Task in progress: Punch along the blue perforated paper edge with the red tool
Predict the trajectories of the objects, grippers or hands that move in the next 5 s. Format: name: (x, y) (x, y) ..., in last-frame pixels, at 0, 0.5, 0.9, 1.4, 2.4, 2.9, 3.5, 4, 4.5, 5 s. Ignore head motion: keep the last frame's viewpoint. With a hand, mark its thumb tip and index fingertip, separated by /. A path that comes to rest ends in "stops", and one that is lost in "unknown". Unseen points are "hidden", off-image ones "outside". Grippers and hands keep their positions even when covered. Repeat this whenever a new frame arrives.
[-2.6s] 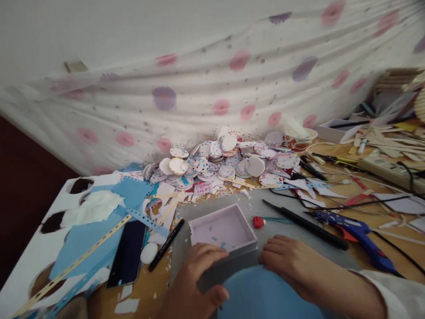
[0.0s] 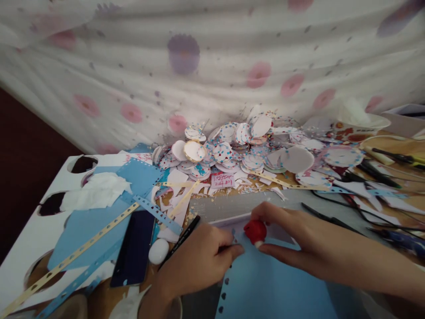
blue perforated paper sheet: (276, 285) (274, 291) (273, 301) (276, 313) (285, 317) outside (279, 306) (283, 310) (283, 309) (278, 313)
red craft punch: (256, 231) (254, 237) (255, 253) (256, 253) (257, 259) (253, 253) (247, 247) (256, 251) (253, 252) (248, 249)
left hand: (243, 248)/(224, 268) (244, 250)/(223, 271) (239, 252)/(233, 274) (245, 259)/(225, 277) (250, 276)/(236, 294) (282, 293)/(256, 260) (249, 273)/(237, 262) (247, 273)/(229, 272) (243, 265)/(227, 267) (275, 286)/(253, 260)
right hand: (263, 249)/(256, 239) (258, 253)/(254, 243) (256, 277)/(247, 262) (257, 271)/(241, 249) (250, 275)/(260, 265) (252, 266)/(249, 257) (245, 262)/(246, 251) (255, 270)/(248, 255) (250, 270)/(252, 259) (253, 260)/(246, 256)

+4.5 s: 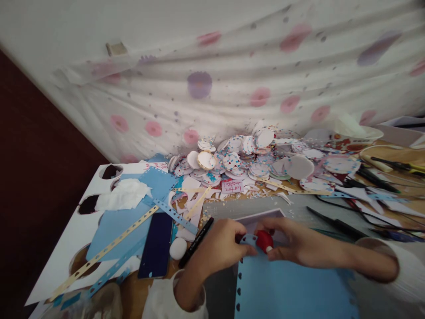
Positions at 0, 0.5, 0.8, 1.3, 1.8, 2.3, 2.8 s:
blue perforated paper sheet: (292, 285) (289, 289) (290, 286) (293, 285) (289, 284) (283, 280) (282, 282)
red craft punch: (264, 240) (260, 238) (263, 236) (266, 241) (261, 239) (269, 230) (261, 238)
left hand: (256, 253)/(242, 254) (284, 265)/(265, 249) (282, 255)/(265, 247) (263, 261)/(261, 241) (259, 263)/(255, 256) (251, 257)/(239, 261) (251, 253)/(238, 258)
right hand: (262, 255)/(263, 248) (265, 249)/(259, 246) (268, 246)/(263, 247) (269, 256)/(260, 247) (261, 251)/(258, 248) (268, 245)/(267, 239) (261, 256)/(261, 247)

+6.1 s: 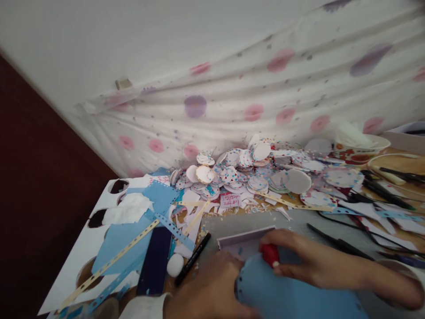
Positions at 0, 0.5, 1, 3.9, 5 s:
blue perforated paper sheet: (292, 295) hidden hidden (253, 243) (254, 244)
red craft punch: (270, 253) hidden hidden (254, 278) (256, 280)
shallow pink box: (247, 247) (227, 227) (229, 222) stops
teal tweezers: hidden hidden (331, 261) (280, 260) (284, 267)

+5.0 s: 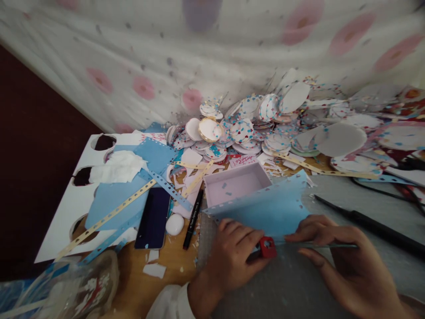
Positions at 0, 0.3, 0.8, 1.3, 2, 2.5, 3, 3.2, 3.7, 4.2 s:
blue perforated paper sheet: (267, 211) (267, 211) (263, 208) (265, 207) (268, 209) (268, 210) (284, 227) (285, 241) (285, 232) (278, 219)
red craft punch: (266, 248) (264, 245) (264, 243) (262, 243) (268, 247) (268, 250) (283, 280) (287, 291) (278, 268) (264, 247)
teal tweezers: (319, 245) (317, 244) (315, 255) (313, 236) (322, 236) (317, 240) (396, 199) (270, 179) (315, 185) (330, 263)
left hand: (275, 253)/(267, 236) (275, 250)/(263, 235) (273, 249)/(260, 236) (271, 246)/(258, 233) (277, 253)/(264, 235) (277, 255)/(264, 237) (305, 308)/(279, 268) outside/(287, 284) (291, 285)/(278, 254) (273, 253)/(263, 236)
right hand: (301, 246)/(318, 247) (300, 247)/(318, 245) (295, 249)/(310, 255) (299, 237)/(317, 236) (306, 233)/(326, 235) (302, 238)/(322, 240) (328, 184)/(374, 189) (265, 180)/(276, 175) (303, 190)/(316, 181) (303, 260)/(316, 276)

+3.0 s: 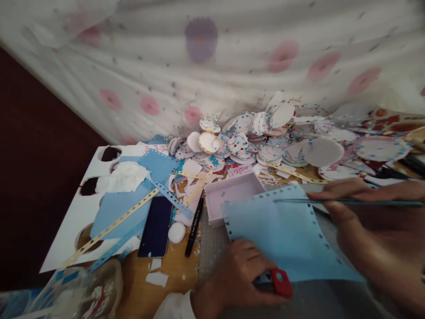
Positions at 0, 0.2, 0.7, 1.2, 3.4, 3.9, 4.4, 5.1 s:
blue perforated paper sheet: (279, 232) (280, 246) (279, 237) (273, 225) (271, 224) stops
red craft punch: (280, 283) (284, 293) (274, 271) (261, 251) stops
teal tweezers: (345, 202) (262, 187) (296, 191) (315, 260) (297, 269) (301, 270) (299, 266) (307, 262)
left hand: (300, 309)/(276, 271) outside/(283, 286) (287, 287)/(274, 258) (270, 257)/(260, 241) (271, 258)/(258, 243) (266, 253)/(257, 241) (264, 251)/(256, 241) (262, 249)/(256, 242)
right hand: (306, 191)/(338, 195) (259, 188)/(268, 184) (289, 197)/(299, 189) (294, 260)/(304, 273) (290, 269)/(280, 275) (288, 263)/(273, 263) (285, 261)/(273, 263) (286, 258)/(280, 260)

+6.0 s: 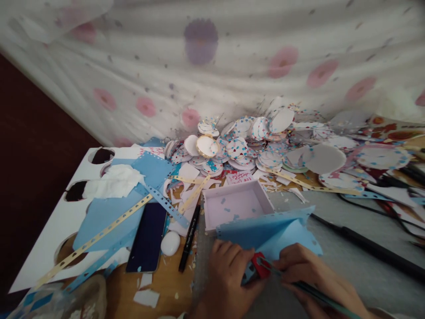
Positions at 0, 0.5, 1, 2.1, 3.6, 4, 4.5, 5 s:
red craft punch: (260, 266) (260, 264) (261, 265) (263, 268) (263, 268) (264, 269) (264, 269) (266, 272)
teal tweezers: (309, 289) (312, 291) (310, 290) (314, 285) (306, 279) (306, 276) (317, 267) (308, 276)
left hand: (262, 261)/(256, 259) (270, 269)/(258, 258) (270, 268)/(258, 256) (269, 267)/(260, 258) (267, 268)/(261, 260) (268, 268)/(262, 261) (268, 269)/(261, 260) (271, 273)/(264, 263)
right hand: (294, 281)/(286, 290) (296, 283)/(285, 288) (294, 281)/(282, 286) (294, 278)/(293, 291) (290, 277)/(282, 285) (291, 267)/(287, 282) (294, 263)/(298, 276) (296, 271)/(292, 284)

